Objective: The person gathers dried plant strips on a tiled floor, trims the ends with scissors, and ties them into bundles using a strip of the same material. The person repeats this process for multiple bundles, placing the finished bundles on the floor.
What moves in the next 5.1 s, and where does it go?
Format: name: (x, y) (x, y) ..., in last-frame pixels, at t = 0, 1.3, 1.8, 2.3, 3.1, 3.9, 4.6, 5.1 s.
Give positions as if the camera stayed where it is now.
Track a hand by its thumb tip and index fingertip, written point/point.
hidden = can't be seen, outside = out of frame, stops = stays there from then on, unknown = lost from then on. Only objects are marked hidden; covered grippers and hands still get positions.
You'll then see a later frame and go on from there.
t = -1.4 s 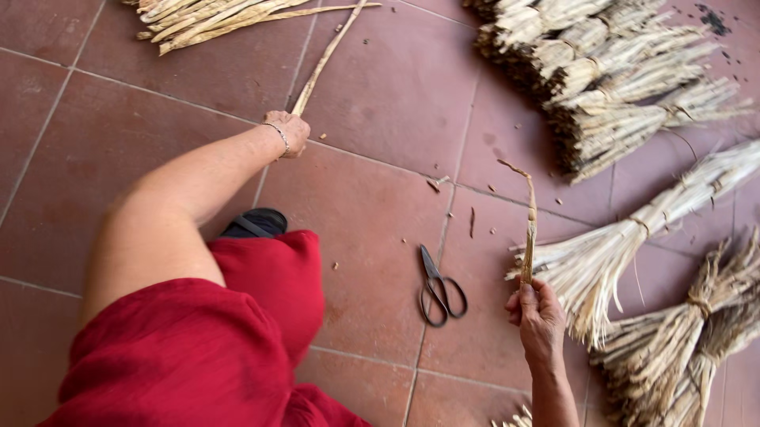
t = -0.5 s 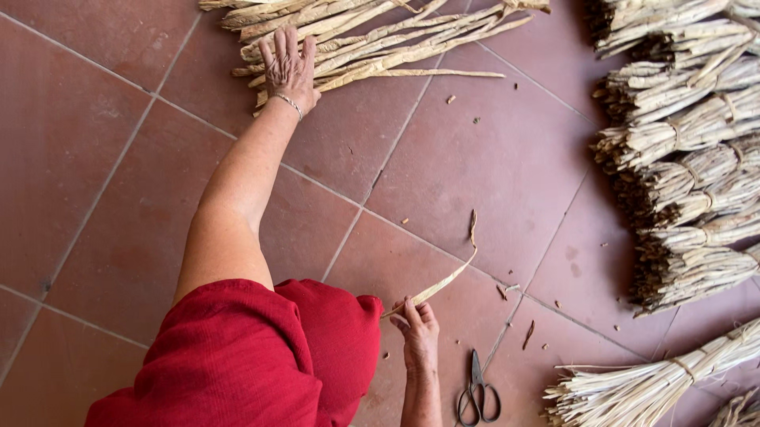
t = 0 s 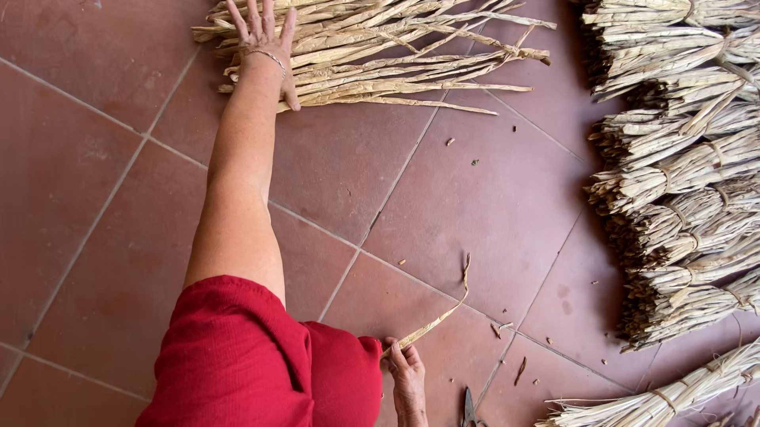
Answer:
thin curved dried plant strip: (437, 320) (430, 311) (424, 311) (422, 312) (397, 332) (433, 303) (426, 313) (415, 352)
bunch of tan dried plant strips: (350, 53) (391, 156) (391, 166) (381, 187) (413, 299) (411, 332) (412, 339) (460, 325)
long brownish dried plant strip: hidden (376, 60) (376, 60) (376, 60) (376, 60) (382, 66) (367, 116) hidden
left hand: (294, 116)/outside (320, 208)/(331, 124) (417, 211)/(425, 113) (393, 200)/(399, 164) (383, 318)/(418, 282) (359, 78)/(367, 54) (376, 120)/(379, 99) (478, 316)/(484, 293)
right hand: (395, 344)/(387, 341) (391, 326)/(389, 329) (384, 329)/(382, 330) (382, 326)/(381, 328) (421, 292)/(416, 277) (417, 324)/(410, 316) (419, 332)/(414, 320) (464, 327)/(475, 302)

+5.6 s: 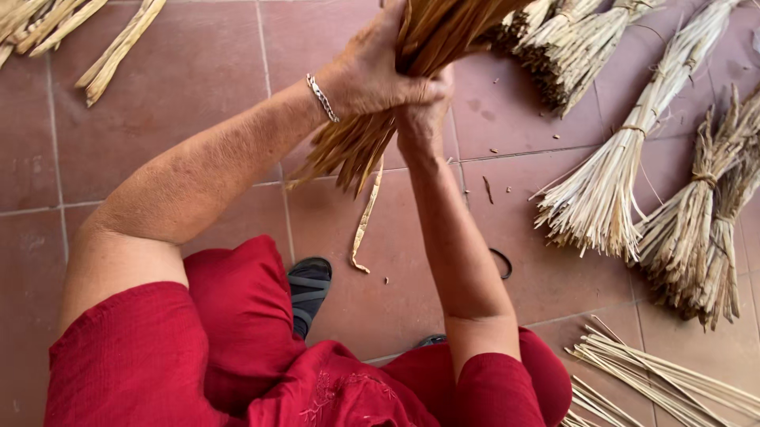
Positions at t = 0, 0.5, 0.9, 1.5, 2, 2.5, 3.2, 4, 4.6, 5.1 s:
black metal scissors: (500, 262) (500, 262) (500, 262) (500, 262) (470, 264) (460, 221) (429, 192) (460, 183) (494, 181) (497, 185)
bunch of tan dried plant strips: (416, 59) (341, 60) (331, 39) (317, 122) (310, 132) (307, 134) (317, 142) (305, 141) (306, 136) (302, 128)
left hand: (444, 97)/(436, 7) (371, 105)/outside (369, 51)/(355, 31) (356, 125)/(350, 118) (346, 137)/(340, 130) (343, 136)/(336, 128) (350, 149)/(342, 146) (332, 161)/(325, 154) (332, 155)/(320, 151) (330, 144)/(322, 135)
right hand: (390, 51)/(406, 31) (305, 78)/(347, 14) (306, 64)/(323, 18) (438, 214)/(447, 211) (470, 272)/(483, 262) (454, 219)/(459, 211) (432, 189)/(415, 184) (468, 179)/(443, 177) (499, 185)/(490, 165) (497, 188)/(496, 165)

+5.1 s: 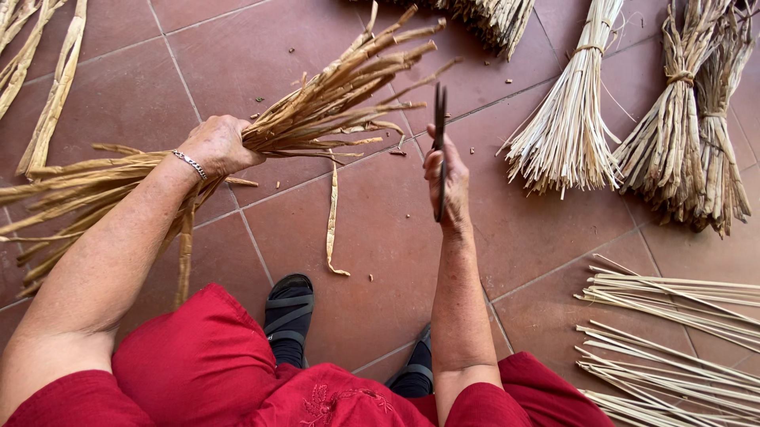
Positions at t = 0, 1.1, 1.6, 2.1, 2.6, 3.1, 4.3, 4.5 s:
black metal scissors: (439, 148) (411, 155) (393, 162) (358, 167) (394, 165) (403, 157) (441, 155) (453, 147)
bunch of tan dried plant strips: (232, 148) (229, 146) (210, 136) (219, 138) (217, 136) (215, 135) (210, 134) (204, 133)
left hand: (264, 157)/(256, 149) (259, 149)/(254, 139) (240, 140)/(237, 130) (262, 147)/(254, 126) (247, 135)/(240, 122) (240, 133)/(234, 123) (235, 130)/(224, 126) (234, 127)/(222, 127)
right hand: (435, 152)/(435, 127) (399, 155)/(415, 130) (379, 166)/(397, 134) (343, 181)/(370, 146) (385, 165)/(392, 145) (397, 153)/(397, 137) (441, 146)/(423, 146) (450, 140)/(443, 132)

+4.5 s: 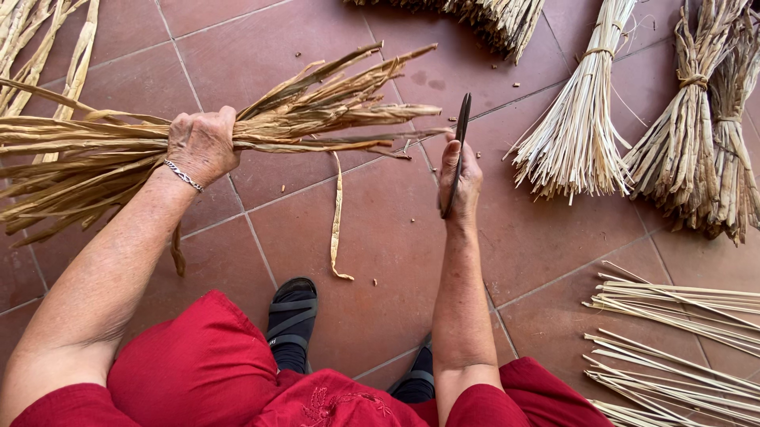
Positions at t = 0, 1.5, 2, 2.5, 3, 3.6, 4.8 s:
black metal scissors: (456, 152) (437, 159) (458, 155) (378, 168) (384, 163) (398, 155) (402, 151)
bunch of tan dried plant strips: (208, 136) (197, 141) (220, 147) (227, 142) (238, 146) (237, 155) (241, 159)
left hand: (237, 131)/(226, 130) (223, 129)/(215, 139) (264, 152)/(255, 145) (272, 139)/(259, 135) (284, 148)/(271, 143) (282, 169)/(267, 165) (278, 173)/(272, 166)
right hand: (453, 144)/(447, 136) (426, 151)/(425, 153) (488, 147)/(443, 137) (359, 170)/(378, 138) (370, 158)/(374, 145) (384, 145)/(392, 124) (384, 147)/(404, 130)

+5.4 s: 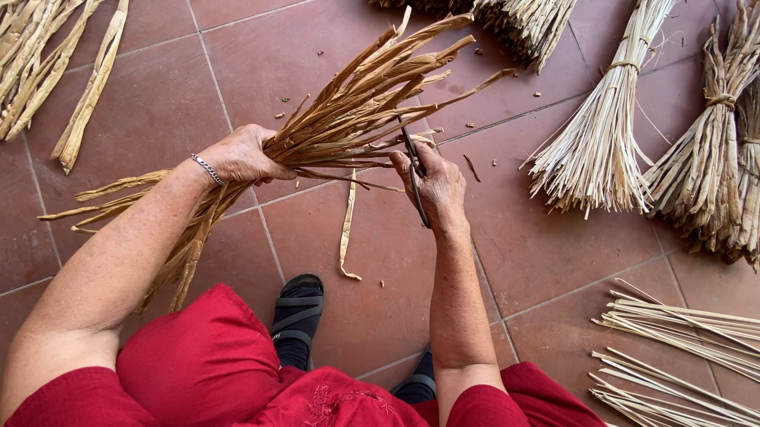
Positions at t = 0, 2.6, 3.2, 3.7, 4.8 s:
black metal scissors: (414, 168) hidden (466, 231) stops
thin curved dried plant strip: (350, 209) hidden (519, 98) (534, 102) (516, 175)
bunch of tan dried plant strips: (255, 158) (345, 168) (431, 86) (490, 134) (497, 174)
left hand: (293, 179)/(292, 168) (451, 112)/(444, 112) (461, 111)/(452, 64) (494, 151)/(501, 115) (516, 136)/(501, 135)

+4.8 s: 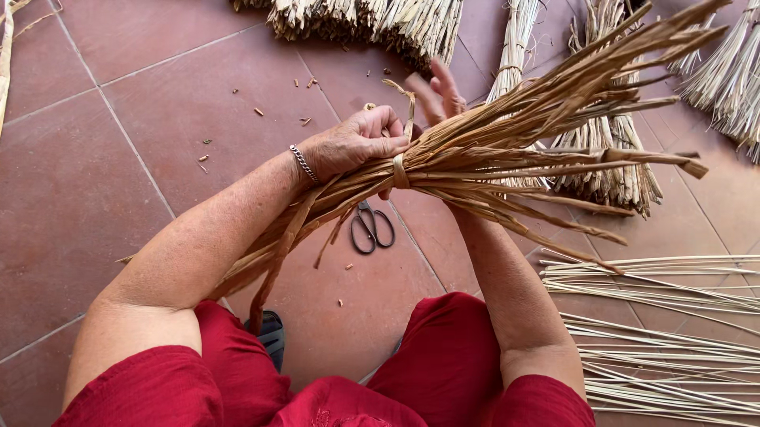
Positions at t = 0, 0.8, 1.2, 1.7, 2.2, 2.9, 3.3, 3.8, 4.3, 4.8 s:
thin curved dried plant strip: (401, 166) (374, 97) (392, 109) (388, 103) (389, 99) (396, 119) (404, 105) (390, 96) (402, 99) (410, 108)
bunch of tan dried plant strips: (398, 170) (367, 113) (378, 121) (376, 118) (378, 118) (383, 126) (391, 119) (381, 114) (392, 112) (409, 118)
left hand: (404, 134)/(394, 136) (365, 69)/(372, 72) (381, 83)/(390, 94) (378, 75)/(385, 92) (384, 86)/(386, 91) (392, 99)/(391, 96) (390, 85)/(392, 87) (377, 76)/(377, 79) (382, 77)/(391, 72) (381, 87)/(376, 86)
right hand: (411, 140)/(435, 91) (391, 134)/(390, 109) (406, 113)/(415, 107) (400, 107)/(405, 92) (399, 103)/(402, 97) (390, 136)/(401, 129) (399, 117)/(416, 105) (390, 113)/(405, 118) (387, 125)/(395, 98) (398, 118)/(400, 92)

